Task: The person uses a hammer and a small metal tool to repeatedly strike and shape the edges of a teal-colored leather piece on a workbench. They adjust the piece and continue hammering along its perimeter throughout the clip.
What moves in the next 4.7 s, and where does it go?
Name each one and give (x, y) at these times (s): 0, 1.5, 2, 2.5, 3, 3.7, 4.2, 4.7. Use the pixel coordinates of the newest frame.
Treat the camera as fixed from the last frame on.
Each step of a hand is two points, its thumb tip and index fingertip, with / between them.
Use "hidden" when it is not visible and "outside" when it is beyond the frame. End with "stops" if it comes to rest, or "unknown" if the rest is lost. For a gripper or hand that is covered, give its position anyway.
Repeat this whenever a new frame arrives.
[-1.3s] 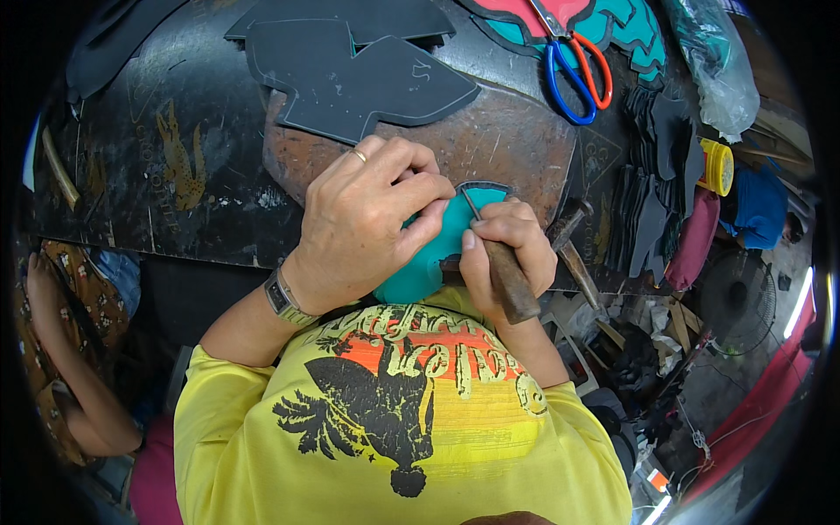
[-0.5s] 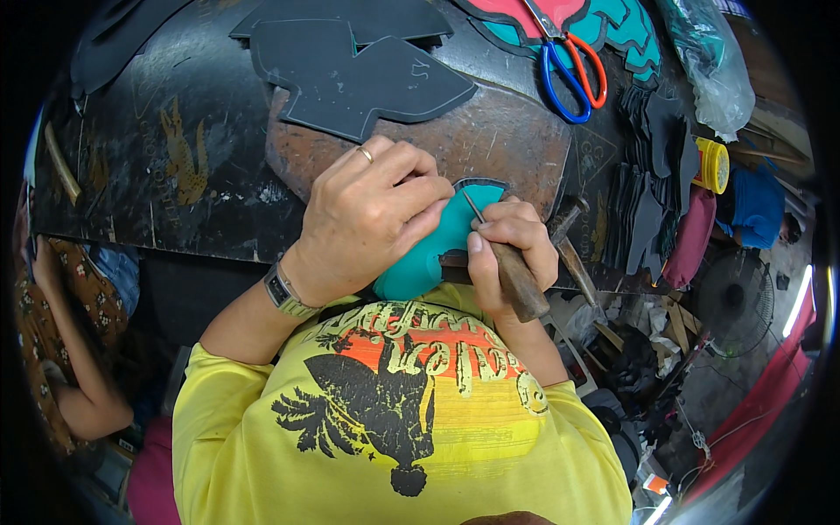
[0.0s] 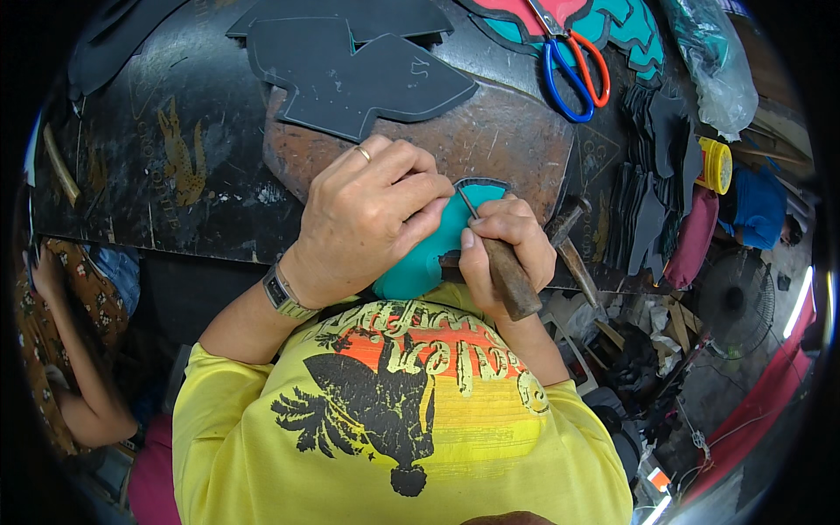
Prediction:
teal and black leather piece: (440, 239) (403, 225) (408, 236) (413, 247) (403, 241) (404, 235) (409, 233) (413, 238)
wooden-handled awl: (504, 265) (492, 225) (486, 232) (483, 231) (484, 238) (491, 242) (487, 248) (497, 240)
left hand: (431, 199)/(442, 188) (396, 230)/(386, 181) (390, 204)/(391, 192) (394, 203)/(395, 202) (301, 266)/(298, 247) (384, 185)/(380, 163) (393, 175)/(381, 166) (423, 197)/(429, 155)
right hand: (460, 231)/(476, 225) (459, 198)/(471, 195) (458, 205)/(475, 205) (452, 204)/(473, 205) (455, 206)/(469, 205) stops

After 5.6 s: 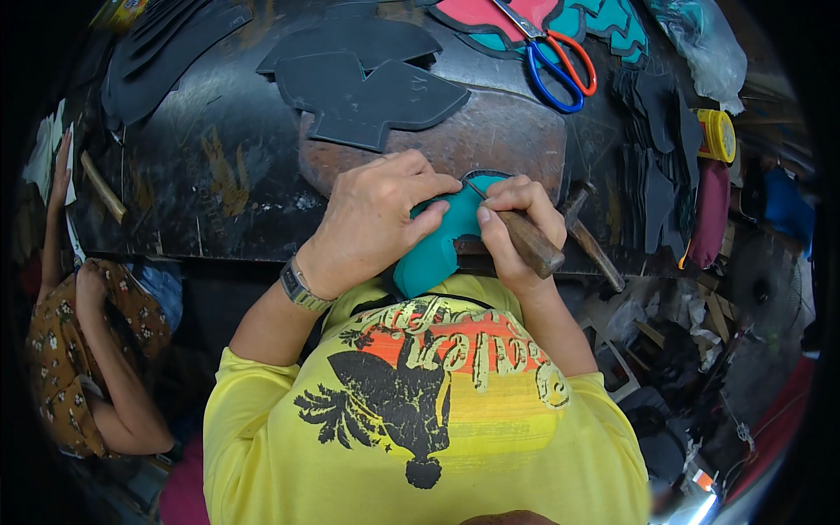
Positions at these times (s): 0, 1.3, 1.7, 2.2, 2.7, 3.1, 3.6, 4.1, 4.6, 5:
wooden-handled awl: (525, 239) (592, 264) (612, 241) (572, 271) (528, 260) (534, 263) (540, 277) (560, 289) (557, 306) (558, 307)
wooden-handled hammer: (581, 236) hidden (596, 200) (557, 191) (528, 208) (527, 202) (529, 213) (547, 216) (543, 226) (552, 225)
left hand: (439, 206)/(452, 184) (440, 206)/(448, 186) (447, 204)/(444, 183) (445, 204)/(445, 185) (444, 205)/(442, 183) (439, 219)/(445, 201) (437, 224)/(443, 206) (440, 224)/(438, 211) (437, 226)/(433, 216) (435, 228)/(431, 217)
right hand: (478, 211)/(491, 206) (546, 221)/(557, 204) (591, 221)/(611, 214) (528, 219)/(546, 182) (508, 223)/(521, 199) (505, 224)/(515, 199) (509, 237)/(522, 208) (524, 245)/(540, 219) (510, 248)/(530, 223) (503, 249)/(524, 223)

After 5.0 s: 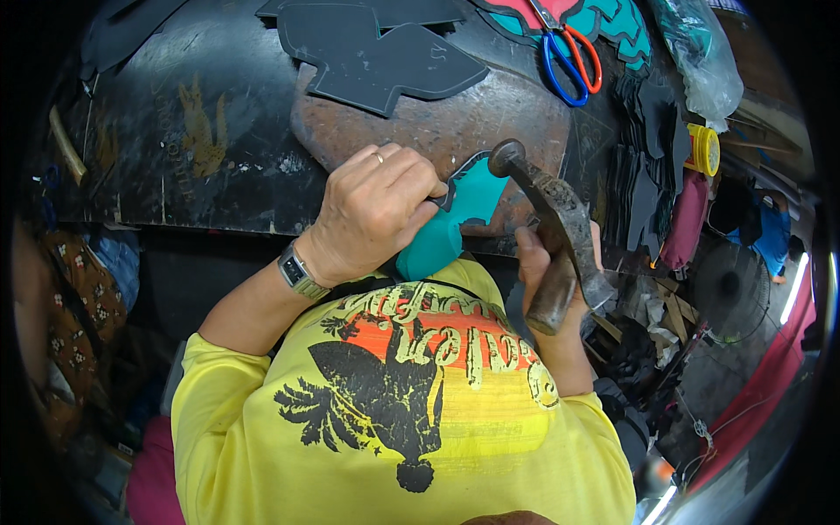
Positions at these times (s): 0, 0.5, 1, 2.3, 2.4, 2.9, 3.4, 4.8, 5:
teal and black leather piece: (450, 218) (437, 216) (471, 213) (456, 218) (459, 207) (448, 204) (440, 207) (450, 192) (449, 190)
wooden-handled awl: (553, 295) (507, 266) (516, 269) (524, 282) (553, 277) (477, 251) (460, 274) (449, 282) (449, 280)
wooden-handled hammer: (554, 213) (503, 204) (518, 204) (510, 221) (553, 215) (578, 203) stops
left hand: (427, 204)/(428, 192) (419, 180)/(418, 167) (446, 188)/(443, 183) (433, 185)/(431, 172) (430, 181)/(429, 168) (422, 182)/(423, 167) (406, 189)/(416, 175) (396, 196)/(408, 178) (394, 193)/(408, 175)
right hand: (498, 232)/(524, 207) (481, 227)/(499, 212) (492, 222)/(516, 197) (501, 242)/(518, 225) (536, 225)/(554, 213) (458, 218)/(471, 204) (442, 257)/(447, 226) (439, 259)/(436, 236) (440, 257)/(437, 238)

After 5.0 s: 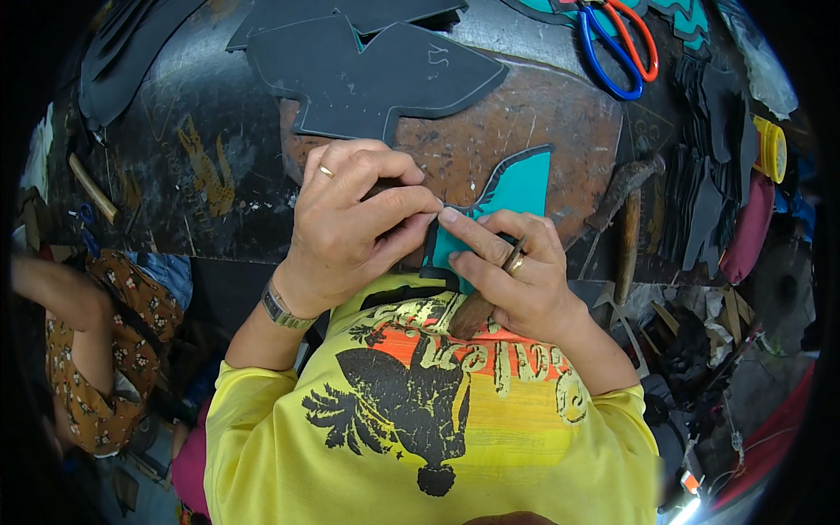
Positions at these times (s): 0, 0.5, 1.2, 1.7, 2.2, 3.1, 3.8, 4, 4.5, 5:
teal and black leather piece: (479, 210) (478, 209) (482, 203) (494, 223) (500, 216) (502, 218) (502, 214) (504, 215) (564, 276) (487, 190)
wooden-handled awl: (478, 307) (473, 302) (476, 290) (650, 247) (600, 348) (592, 332) (642, 254) (574, 264) (691, 275) (565, 347)
wooden-handled hammer: (629, 220) (629, 220) (629, 220) (631, 201) (604, 247) (587, 222) (633, 147) (572, 172) (641, 269) (534, 247)
left hand: (417, 215)/(427, 200) (409, 201)/(419, 183) (421, 194)/(422, 174) (448, 275)/(468, 256) (457, 266)/(483, 246) (458, 264)/(488, 245) (455, 265)/(484, 244) (454, 264)/(486, 244) (495, 261)/(519, 217) (435, 269)/(448, 253)
right hand: (471, 280)/(467, 262) (470, 283)/(464, 257) (473, 261)/(465, 247) (626, 221)/(657, 224) (566, 260)/(581, 220) (552, 262)/(569, 213) (609, 200)/(627, 154) (571, 211)/(580, 172) (675, 208)/(665, 176) (536, 274)/(542, 227)

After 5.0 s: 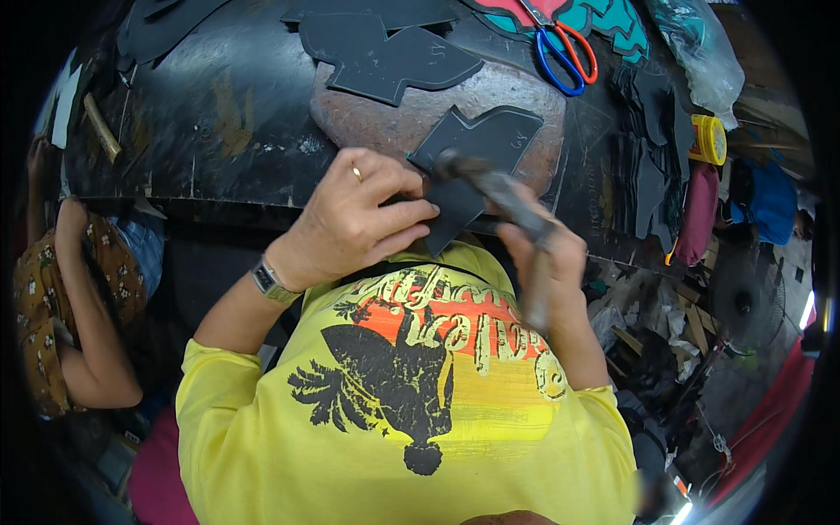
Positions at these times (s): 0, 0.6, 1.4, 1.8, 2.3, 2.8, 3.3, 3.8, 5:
teal and black leather piece: (462, 151) (459, 160) (467, 135) (470, 133) (463, 129) (460, 151) (456, 148) (530, 130) (488, 184)
wooden-handled awl: (538, 291) (597, 233) (469, 267) (462, 261) (433, 250) (511, 326) (463, 249) (634, 236) (553, 210)
wooden-handled hammer: (501, 194) (607, 158) (591, 171) stops
left hand: (415, 223)/(429, 201) (419, 224)/(424, 166) (425, 209)/(435, 130) (427, 208)/(433, 128) (416, 201)/(427, 119) (402, 225)/(434, 155) (402, 214)/(412, 142) (447, 167)/(440, 81) (475, 171)/(456, 147)
right hand: (504, 228)/(507, 179) (597, 182)/(610, 159) (442, 219)/(443, 205) (435, 213)/(436, 199) (410, 206)/(413, 192) (457, 312)/(470, 274) (431, 244)/(445, 218) (591, 201)/(603, 185) (512, 177)/(526, 174)

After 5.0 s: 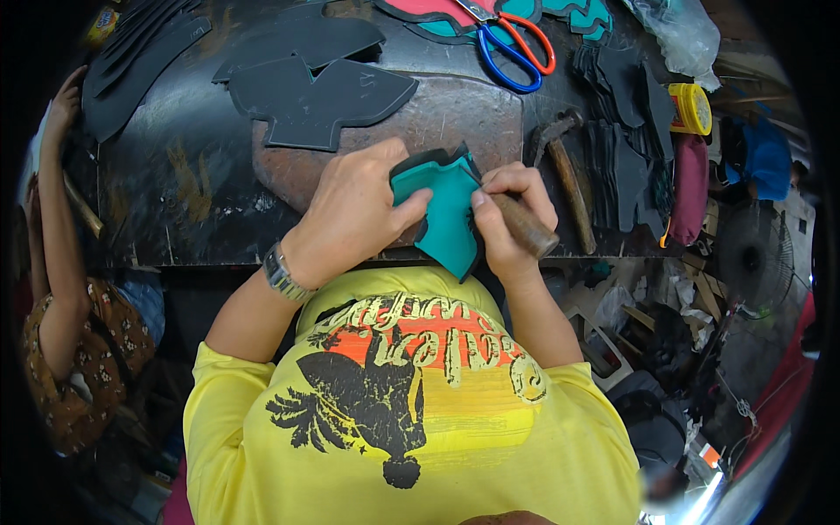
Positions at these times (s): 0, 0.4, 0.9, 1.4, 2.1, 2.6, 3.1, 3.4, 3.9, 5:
teal and black leather piece: (446, 207) (449, 217) (450, 232) stops
wooden-handled awl: (520, 223) (517, 231) (530, 232) (519, 236) (497, 236) (513, 233) (591, 239) (581, 202) (585, 209) (566, 288)
wooden-handled hammer: (562, 168) (562, 168) (562, 168) (562, 168) (562, 168) (562, 168) (562, 168) (566, 152) (552, 171) (538, 204)
left hand: (431, 196)/(409, 174) (431, 198)/(446, 166) (426, 236)/(460, 182) (417, 219)/(452, 177) (429, 210)/(453, 172) (425, 211)/(454, 179) (428, 212)/(448, 179) (429, 208)/(433, 193) stops
right hand: (471, 195)/(485, 190) (471, 204)/(484, 197) (484, 213)/(501, 200) (471, 210)/(490, 200) (462, 202)/(472, 195) (469, 200)/(484, 195) (550, 188)/(568, 172) (567, 177)/(584, 172) (559, 187)/(580, 179) (496, 228)/(509, 189)

